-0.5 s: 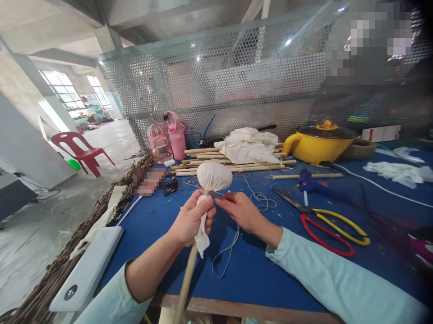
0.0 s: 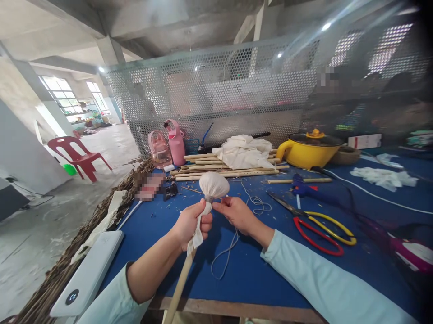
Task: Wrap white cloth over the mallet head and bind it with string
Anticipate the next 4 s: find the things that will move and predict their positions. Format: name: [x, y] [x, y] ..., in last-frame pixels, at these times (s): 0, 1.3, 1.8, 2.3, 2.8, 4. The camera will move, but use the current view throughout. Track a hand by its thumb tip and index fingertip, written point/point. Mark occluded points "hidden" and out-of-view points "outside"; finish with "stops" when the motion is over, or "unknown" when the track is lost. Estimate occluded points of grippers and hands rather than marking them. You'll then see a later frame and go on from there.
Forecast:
wooden mallet with white cloth-wrapped head: [213, 188] [219, 186] [218, 187] [220, 190] [233, 190] [217, 187]
left hand: [207, 198]/[207, 212] [221, 199]/[219, 208] [219, 199]/[213, 209] [215, 205]/[214, 214] [214, 199]/[226, 224] [216, 196]/[212, 208]
right hand: [213, 204]/[225, 212] [220, 199]/[222, 205] [221, 198]/[226, 205] [217, 202]/[220, 208] [228, 206]/[222, 205] [216, 204]/[219, 203]

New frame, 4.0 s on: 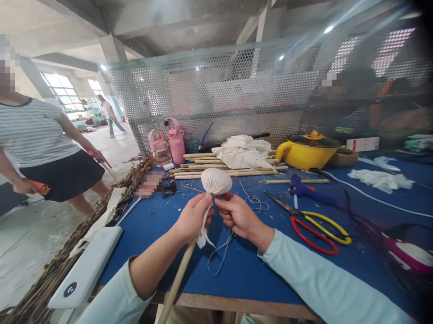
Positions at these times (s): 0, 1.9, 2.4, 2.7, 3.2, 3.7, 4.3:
wooden mallet with white cloth-wrapped head: [215, 184] hidden [226, 199] [225, 195] [207, 183] [210, 182] [217, 189]
thin grey string: [227, 243] [236, 226] [236, 226] [236, 226] [231, 236] [238, 239] [240, 240]

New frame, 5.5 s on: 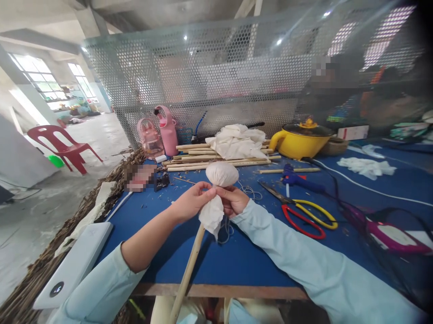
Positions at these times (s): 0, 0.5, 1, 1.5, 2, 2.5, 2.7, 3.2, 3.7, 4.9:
wooden mallet with white cloth-wrapped head: [221, 177] [218, 182] [218, 181] [213, 173] [229, 187] [221, 182] [220, 180] [213, 174] [228, 182] [217, 173]
thin grey string: [228, 229] [229, 233] [230, 234] [232, 231] [235, 237] [230, 233] [229, 232] [232, 229] [232, 233] [231, 227]
left hand: [218, 190]/[217, 193] [213, 211]/[215, 196] [218, 208]/[214, 207] [213, 198]/[204, 200] [215, 208]/[213, 220] [214, 207]/[209, 207] [214, 204]/[210, 207] [210, 194]/[205, 204] [211, 198]/[211, 212] [209, 190]/[204, 205]
right hand: [215, 189]/[214, 192] [210, 190]/[214, 196] [210, 189]/[215, 196] [212, 190]/[218, 194] [219, 205]/[207, 199] [209, 192]/[212, 197] [209, 191]/[213, 198] [212, 191]/[214, 196] [220, 197]/[208, 195] [217, 188]/[218, 194]

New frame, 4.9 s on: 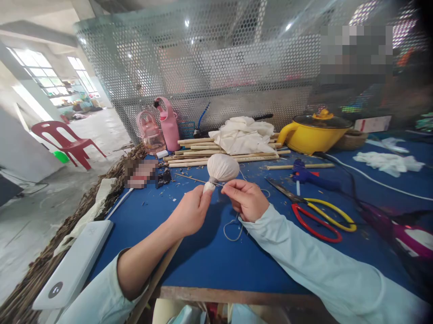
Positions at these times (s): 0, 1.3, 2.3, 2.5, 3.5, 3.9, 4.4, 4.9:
wooden mallet with white cloth-wrapped head: [221, 170] [221, 172] [217, 170] [218, 170] [230, 172] [220, 173] [219, 170] [227, 174]
left hand: [213, 188]/[208, 204] [216, 192]/[213, 203] [209, 186]/[212, 199] [207, 186]/[213, 198] [219, 190]/[215, 197] [213, 185]/[213, 196] [209, 185]/[215, 196] [211, 189]/[208, 208]
right hand: [222, 186]/[222, 193] [216, 186]/[220, 192] [215, 189]/[218, 194] [216, 187]/[220, 190] [218, 183]/[223, 191] [221, 185]/[232, 199] [218, 187]/[229, 200] [220, 192]/[218, 196]

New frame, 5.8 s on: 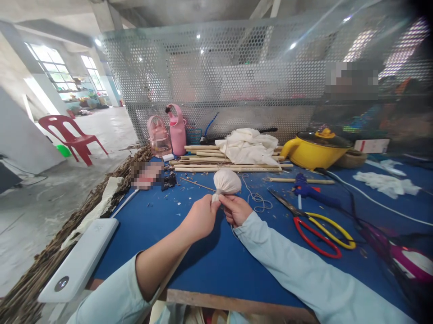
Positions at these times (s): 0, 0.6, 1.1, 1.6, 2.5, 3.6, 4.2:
wooden mallet with white cloth-wrapped head: [226, 184] [222, 175] [230, 180] [230, 182] [222, 180] [236, 185] [217, 180]
thin grey string: [254, 198] [238, 227] [239, 231] [236, 233] [238, 227] [261, 203] [260, 201]
left hand: [220, 201]/[216, 211] [217, 190]/[218, 200] [218, 193]/[215, 213] [220, 192]/[226, 211] [223, 197]/[215, 200] [229, 204]/[223, 207] [217, 192]/[213, 201]
right hand: [218, 195]/[219, 202] [226, 194]/[234, 207] [224, 199]/[228, 206] [226, 200]/[221, 197] [222, 197]/[231, 209] [227, 199]/[225, 201] [222, 194]/[230, 206]

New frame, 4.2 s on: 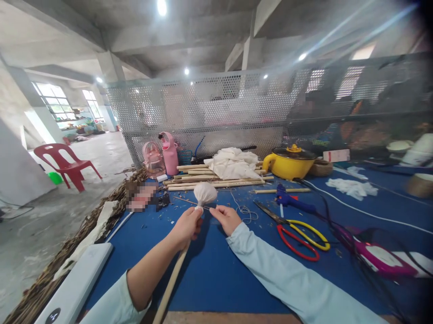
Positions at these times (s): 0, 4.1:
wooden mallet with white cloth-wrapped head: [204, 195] [187, 191]
thin grey string: [242, 212] [257, 184]
left hand: [205, 207]/[203, 216] [188, 198]/[188, 210]
right hand: [209, 208]/[218, 219] [223, 48]/[218, 68]

